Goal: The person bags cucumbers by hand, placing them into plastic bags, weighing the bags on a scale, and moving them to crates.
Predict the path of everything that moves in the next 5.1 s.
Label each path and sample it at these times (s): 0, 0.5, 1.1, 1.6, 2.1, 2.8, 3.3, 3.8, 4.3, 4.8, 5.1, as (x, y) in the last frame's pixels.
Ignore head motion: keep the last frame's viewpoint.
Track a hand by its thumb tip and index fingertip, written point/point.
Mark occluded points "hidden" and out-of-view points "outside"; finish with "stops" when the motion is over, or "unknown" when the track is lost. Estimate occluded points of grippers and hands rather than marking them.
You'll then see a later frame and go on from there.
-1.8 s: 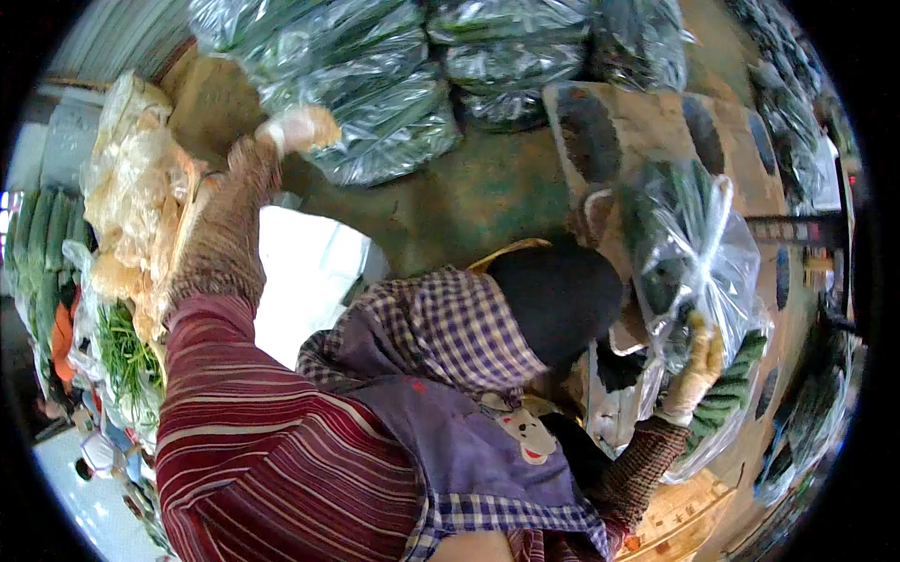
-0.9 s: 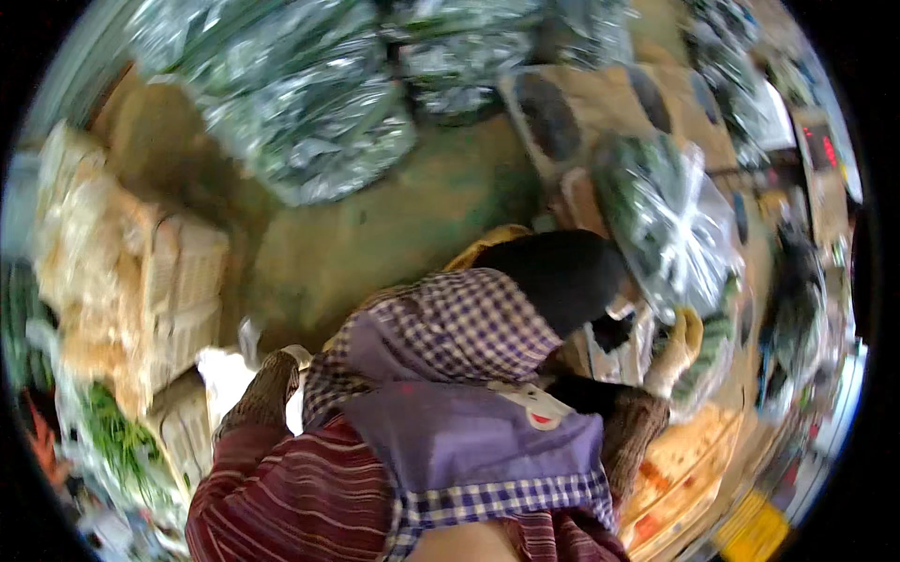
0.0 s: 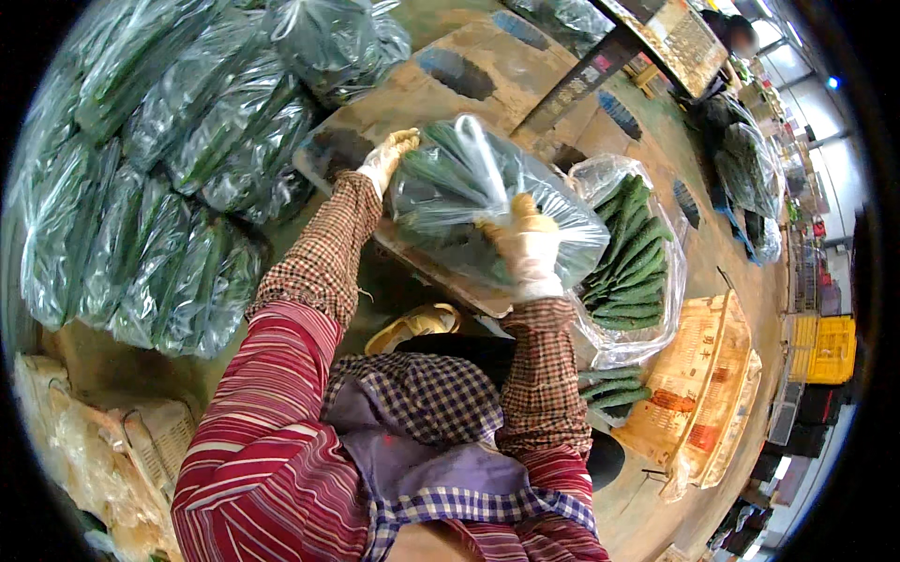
tied bag of cucumbers: (492, 204) (338, 336) (302, 341) (295, 333) (278, 342) stops
left hand: (414, 142)/(415, 131) (252, 349)/(254, 324) (263, 381)/(250, 379) (281, 338)/(258, 313) (323, 278)/(312, 251) (278, 339)/(255, 316) (237, 361)/(225, 379) (314, 285)/(307, 272) (297, 323)/(290, 300) (285, 491)/(291, 501) (288, 510)/(282, 509)
right hand: (483, 223)/(512, 211) (323, 381)/(328, 370) (265, 306)/(272, 278) (355, 296)/(360, 292) (326, 272)/(328, 271) (300, 279)/(301, 275) (268, 308)/(272, 304) (299, 290)/(301, 290) (310, 282)/(311, 285) (256, 325)/(260, 319) (254, 337)/(260, 329)

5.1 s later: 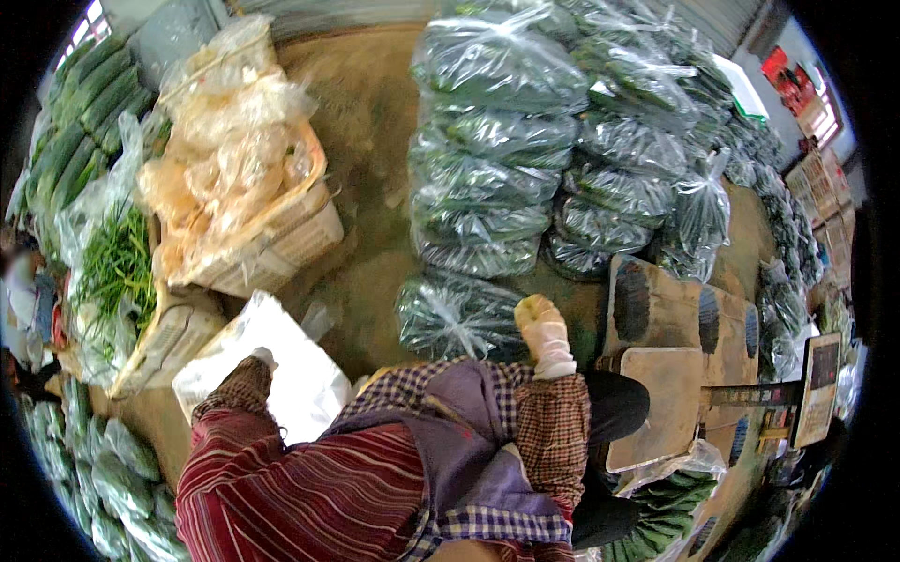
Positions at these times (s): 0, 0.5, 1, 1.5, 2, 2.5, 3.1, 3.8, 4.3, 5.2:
clear plastic bag: (274, 372) (624, 252) (684, 400) (690, 398) (699, 520) (684, 475) (730, 406) (663, 457) (668, 463) (665, 456)
curved cucumber: hidden hidden hidden hidden hidden hidden hidden (658, 539) (646, 547) outside
left hand: (268, 373)/(265, 366) (601, 172)/(610, 172) (761, 306)/(757, 314) (704, 297)/(697, 303) (692, 475)/(704, 462) (762, 373)/(761, 376) (719, 306)/(723, 306) (734, 384)/(731, 392) (736, 394)/(734, 406) (742, 376)/(738, 386)
right hand: (516, 306)/(519, 307) (572, 299)/(568, 301) (604, 432)/(622, 397) (675, 466)/(673, 455) (707, 501)/(706, 498) (645, 538)/(674, 542) (673, 473)/(679, 466) (651, 529)/(646, 551) (634, 540)/(630, 547) outside

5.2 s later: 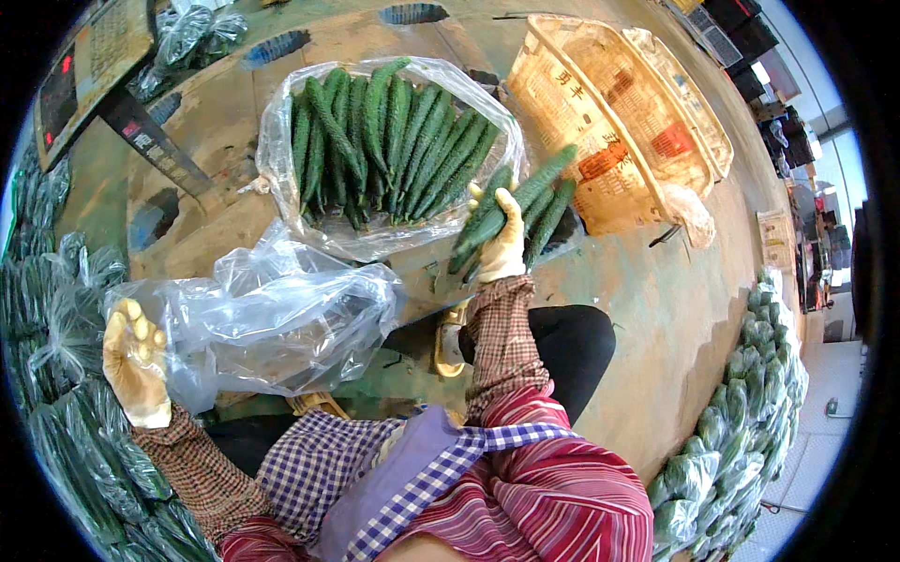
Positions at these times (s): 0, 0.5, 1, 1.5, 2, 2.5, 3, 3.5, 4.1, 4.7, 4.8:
clear plastic bag: (267, 316) (276, 318) (276, 320) (279, 313) (278, 303) (271, 313) (169, 401) (196, 324) (251, 308) (256, 301) (259, 301)
dark green cucumber: (534, 214) (507, 216) (484, 213) (524, 236) stops
pair of cucumbers: (461, 166) (461, 166) (461, 166) (461, 166) (468, 147) (455, 159) (154, 296) (211, 343) (254, 308) stops
pair of cucumbers: hidden hidden hidden hidden hidden hidden hidden (398, 165) (453, 173) (475, 183) (480, 183)
left hand: (115, 325)/(128, 299) (119, 310)/(134, 282) (123, 309)/(138, 286) (127, 311)/(143, 289) (132, 310)/(147, 294) (127, 316)/(142, 294) (70, 384)/(73, 333) (78, 399)/(75, 349) (108, 322)/(113, 284) (115, 308)/(125, 274) (116, 309)/(127, 273)
right hand: (506, 196)/(506, 180) (550, 193)/(506, 161) (512, 205)/(498, 155) (512, 221)/(539, 210) (433, 186)/(491, 171) (460, 205)/(442, 176) (184, 372)/(144, 319) (220, 327)/(210, 321) (442, 211)/(434, 200) (436, 233)/(444, 228) (435, 234)/(442, 228)

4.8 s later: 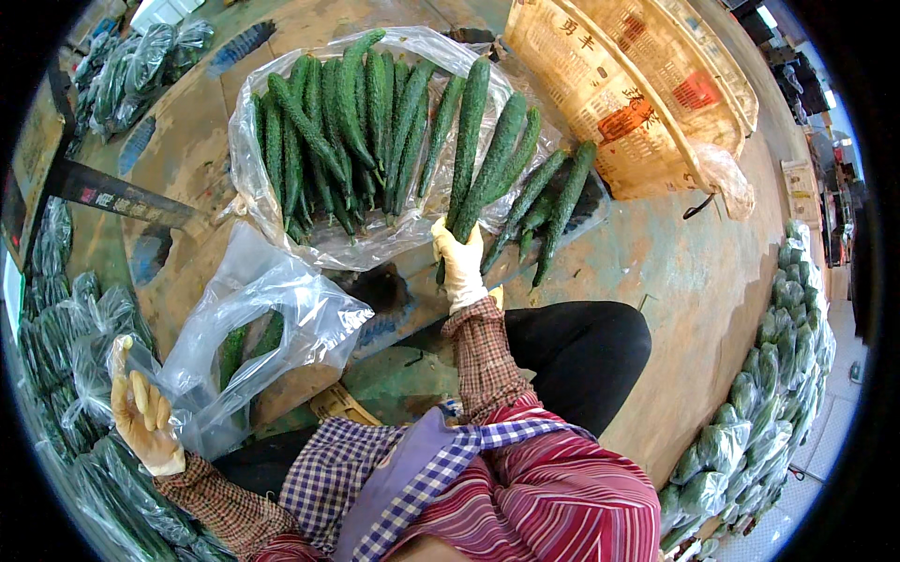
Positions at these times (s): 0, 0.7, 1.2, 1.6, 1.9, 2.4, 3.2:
clear plastic bag: (253, 337) (232, 359) (242, 357) (254, 344) (260, 342) (256, 332) (254, 331)
pair of cucumbers: (478, 162) (415, 231) (465, 193) (512, 191) stops
slender cucumber: (440, 132) (440, 132) (440, 132) (440, 132) (440, 132) (446, 113) (482, 144)
left hand: (119, 384)/(120, 345) (115, 417)/(110, 371) (118, 417)/(116, 363) (121, 393)/(123, 351) (125, 382)/(129, 344) (130, 384)/(130, 346) (134, 391)/(133, 352)
right hand: (434, 228)/(441, 219) (434, 195)/(394, 149) (443, 200)/(457, 167) (453, 248)/(476, 212) (392, 278)/(396, 255) (432, 156)/(457, 135) (396, 115)/(396, 130)

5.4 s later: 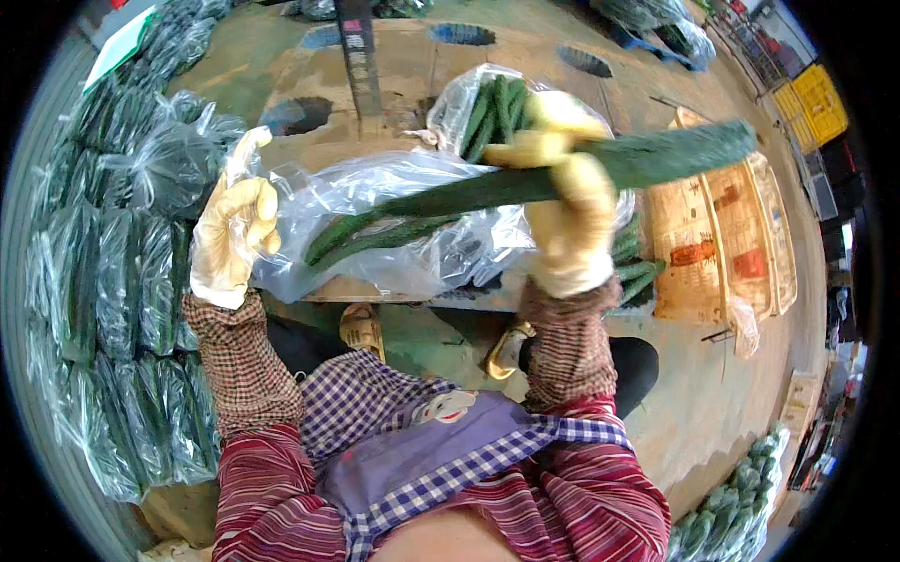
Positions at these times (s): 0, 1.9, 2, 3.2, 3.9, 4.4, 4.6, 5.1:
clear plastic bag: (387, 232) (382, 191) (383, 194) (381, 189) (313, 190) (341, 198) (358, 207) (362, 212)
pair of cucumbers: hidden hidden hidden (569, 180) (464, 86) (349, 224) stops
light green cucumber: hidden hidden hidden hidden (550, 186) (550, 186) (550, 186) (612, 183)
left hand: (252, 179)/(267, 134) (302, 162)/(281, 122) (304, 164)/(285, 122) (296, 165)/(278, 118) (185, 171)/(204, 117) (163, 190)/(174, 153) (200, 170)/(203, 136) (235, 170)/(213, 139)
right hand: (578, 170)/(556, 126) (544, 193)/(560, 189) (548, 200)/(546, 196) (562, 198)/(564, 195) (367, 161)/(360, 100) (493, 153)/(487, 149) (528, 152)/(540, 142) (567, 188)/(576, 183)

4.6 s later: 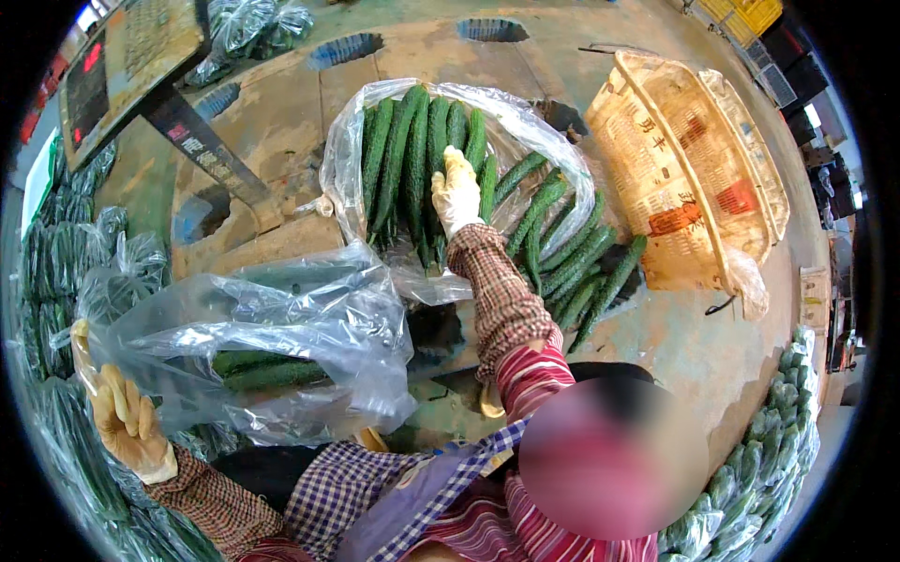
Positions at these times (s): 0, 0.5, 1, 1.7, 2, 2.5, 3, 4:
clear plastic bag: (260, 344) (272, 338) (269, 345) (250, 376) (227, 391) (218, 366) (262, 331) (261, 337)
light green cucumber: (487, 187) (554, 174) (547, 181) stops
pair of cucumbers: (465, 140) (465, 140) (444, 173) (482, 288) (284, 268) (243, 342) (275, 315) (275, 315)
pair of cucumbers: hidden hidden hidden hidden hidden (438, 199) (463, 158) (473, 272)
left hand: (108, 392)/(95, 349) (133, 373)/(108, 335) (142, 367)/(113, 315) (128, 392)/(103, 334) (118, 401)/(98, 339) (100, 436)/(80, 366) (124, 406)/(108, 357) (134, 380)/(106, 318)
right hand: (442, 174)/(453, 156) (502, 199)/(512, 187) (446, 219)/(437, 202) (389, 372)/(379, 259) (278, 395)/(249, 298) (275, 348)/(258, 308) (442, 188)/(488, 153) (491, 326)/(435, 238)

